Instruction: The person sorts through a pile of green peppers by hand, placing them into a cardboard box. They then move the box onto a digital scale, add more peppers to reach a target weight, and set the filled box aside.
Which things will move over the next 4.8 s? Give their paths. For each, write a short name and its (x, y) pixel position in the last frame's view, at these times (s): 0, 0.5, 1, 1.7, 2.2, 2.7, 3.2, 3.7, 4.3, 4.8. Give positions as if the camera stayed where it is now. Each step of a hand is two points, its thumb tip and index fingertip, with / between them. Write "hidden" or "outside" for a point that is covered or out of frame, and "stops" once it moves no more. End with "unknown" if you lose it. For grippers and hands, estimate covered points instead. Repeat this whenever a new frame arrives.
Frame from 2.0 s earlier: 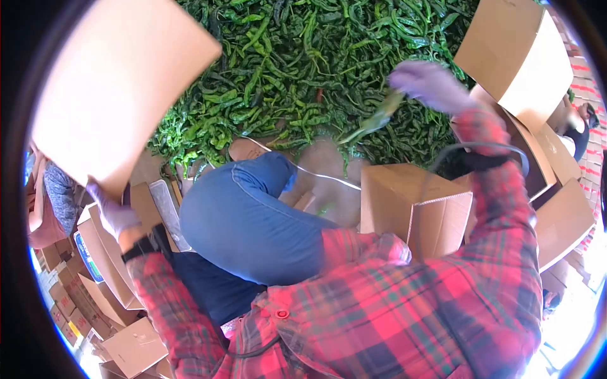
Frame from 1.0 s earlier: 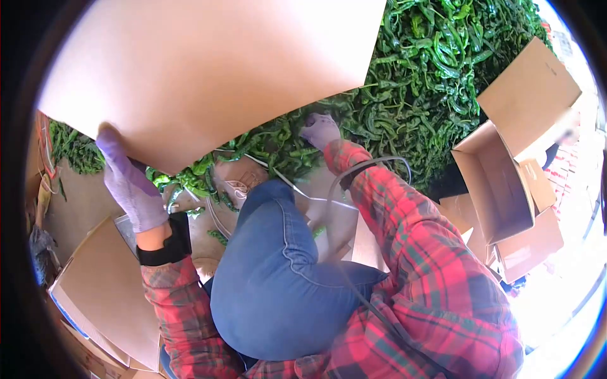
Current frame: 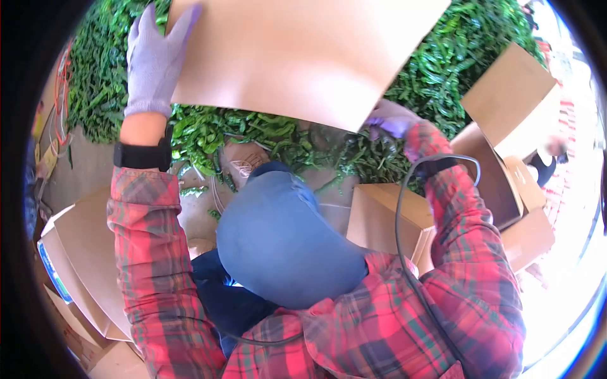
open cardboard box: (294, 55) (272, 55) (266, 63) outside stops
thin white strip: hidden hidden hidden hidden hidden (208, 195) (178, 234) (148, 283) hidden hidden
left hand: (172, 31)/(182, 4) (204, 86)/(178, 78) (180, 134)/(163, 117) (199, 163)/(168, 170) (232, 205)/(222, 203) (203, 175)/(205, 171) (161, 377)/(163, 378) (121, 286)/(127, 278) (199, 205)/(194, 208) (154, 125)/(146, 125)
right hand: (360, 116)/(354, 117) (489, 282)/(487, 261) (364, 101)/(368, 68) (316, 95)/(317, 102) (246, 146)/(246, 126) (215, 168)/(201, 159) (186, 160)/(186, 156) (183, 161)/(182, 153) (382, 111)/(377, 111) (414, 145)/(420, 115)

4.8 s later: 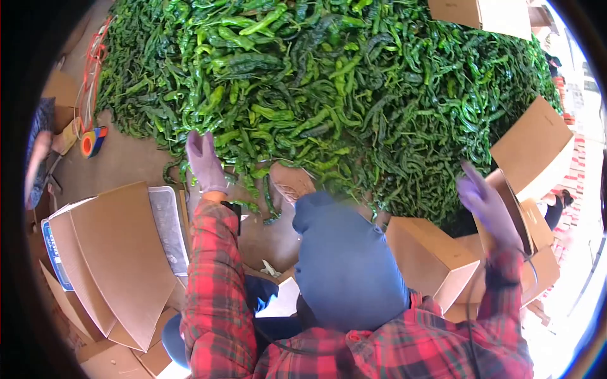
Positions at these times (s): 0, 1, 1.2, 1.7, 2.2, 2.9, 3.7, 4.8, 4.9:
bunch of green and orange peppers: hidden hidden hidden (295, 53) (346, 100) (328, 60) (336, 131) (372, 143) (360, 153)
left hand: (207, 133)/(194, 130) (229, 97)/(204, 85) (234, 43)/(219, 24) (294, 76)/(285, 61) (344, 120)/(345, 105) (274, 46)/(270, 39) (297, 126)/(293, 115) (286, 161)/(290, 143) (280, 160)/(284, 145)
right hand: (465, 194)/(467, 167) (272, 62)/(288, 57) (303, 105)/(306, 105) (336, 108)/(335, 81) (338, 104)/(335, 93) (320, 70)/(320, 61) (339, 142)/(340, 127) (376, 131)/(377, 105) (361, 135)/(367, 106)

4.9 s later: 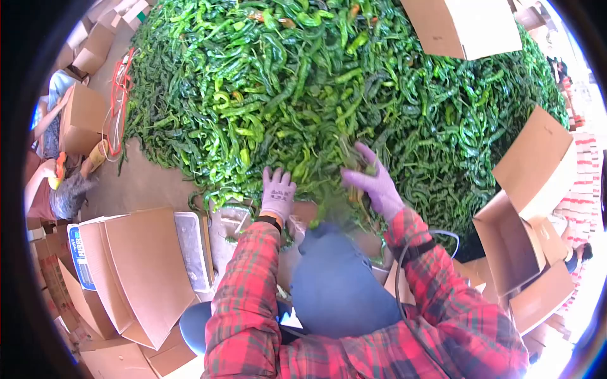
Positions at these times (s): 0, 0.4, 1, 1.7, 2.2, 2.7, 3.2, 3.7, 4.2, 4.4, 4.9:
bunch of green and orange peppers: (355, 188) (341, 178) (332, 182) (477, 225) (460, 338) hidden hidden hidden hidden hidden hidden
handful of green and reddish peppers: hidden hidden hidden hidden hidden hidden hidden hidden (219, 106) (223, 115) (232, 136)
left hand: (290, 195)/(294, 181) (320, 176)/(322, 170) (265, 95)/(252, 94) (407, 153)/(375, 139) (478, 336)/(470, 319) (264, 141)/(250, 135) (291, 142)/(262, 124) (257, 132)/(235, 122) (292, 142)/(290, 130) (287, 157)/(294, 142) (189, 134)/(189, 129)
right hand: (352, 173)/(361, 146) (334, 155)/(342, 146) (336, 160)/(328, 160) (493, 212)/(481, 194) (475, 332)/(478, 309) (329, 141)/(334, 118) (296, 138)/(297, 124) (311, 141)/(313, 130) (221, 113)/(220, 104) (212, 135)/(205, 121) (235, 134)/(229, 129)

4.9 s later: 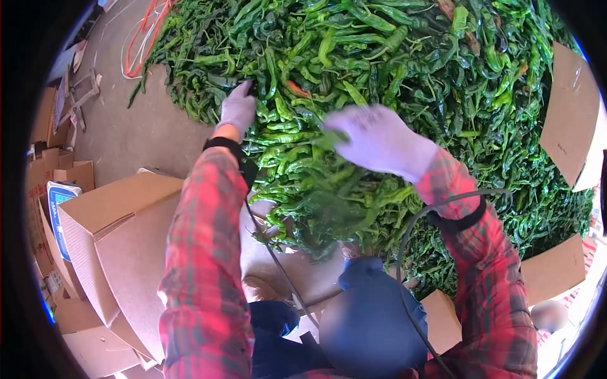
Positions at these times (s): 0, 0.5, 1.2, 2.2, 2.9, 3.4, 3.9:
handful of green and reddish peppers: (332, 138) (352, 142) (383, 148) (447, 237) (439, 237) (441, 210) (463, 224)
orange-tipped pepper with green peppers: hidden hidden hidden hidden (336, 96) (368, 108) (416, 130)
left hand: (248, 92)/(247, 82) (288, 145)/(271, 130) (324, 86)/(302, 77) (341, 122)/(335, 102) (354, 119)/(344, 121) (348, 102)/(336, 99) (401, 157)/(390, 105)
right hand: (340, 140)/(330, 124) (320, 157)/(327, 131) (372, 161)/(379, 141) (439, 239)/(431, 219) (429, 239)/(423, 224) (426, 213)/(419, 194) (455, 219)/(447, 204)

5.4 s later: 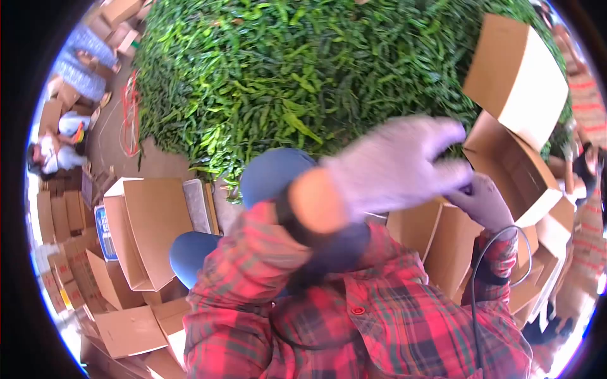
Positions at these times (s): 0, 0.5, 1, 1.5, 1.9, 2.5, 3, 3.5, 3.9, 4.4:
handful of orange and green peppers: hidden hidden (269, 78) (270, 104) (266, 111) (254, 106) (268, 72) (282, 94) (275, 79) (305, 77)
left hand: (454, 172)/(442, 139) (204, 105)/(208, 105) (245, 98)/(241, 101) (226, 88)/(227, 87) (236, 91)/(233, 92) (234, 92)/(234, 95) (254, 76)/(263, 76) (234, 88)/(233, 90) (239, 95)/(238, 98) (243, 91)/(241, 94)
right hand: (444, 192)/(446, 178) (262, 119)/(260, 112) (262, 88)/(260, 83) (265, 107)/(266, 106) (270, 108)/(264, 105) (256, 106)/(254, 99) (265, 86)/(270, 71) (276, 98)/(281, 94) (270, 78)/(272, 77) (298, 79)/(303, 77)

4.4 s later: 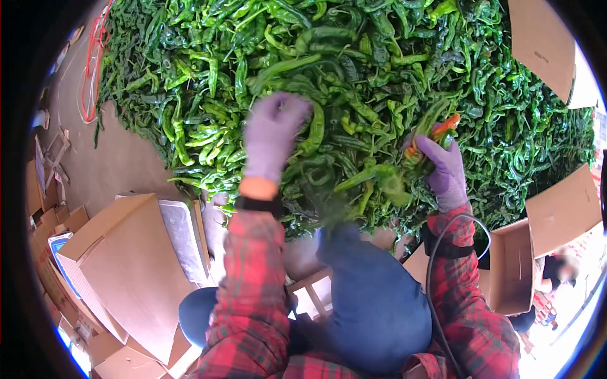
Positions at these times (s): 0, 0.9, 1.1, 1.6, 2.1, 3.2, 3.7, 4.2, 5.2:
handful of orange and green peppers: (429, 140) (280, 108) (314, 143) (349, 134) (317, 170) (388, 162) (529, 277) hidden hidden
left hand: (306, 105)/(292, 99) (383, 236)/(393, 210) (281, 67)/(284, 60) (305, 146)/(291, 131) (293, 111)/(275, 106) (302, 77)/(295, 92) (394, 184)/(356, 179) (254, 180)/(241, 171) (269, 163)/(277, 160)
right hand: (419, 141)/(418, 129) (300, 120)/(281, 88) (339, 150)/(317, 127) (354, 156)/(344, 103) (337, 184)/(322, 158) (377, 187)/(380, 146) (509, 298)/(525, 260) (453, 346)/(460, 336) (415, 193)/(388, 188)

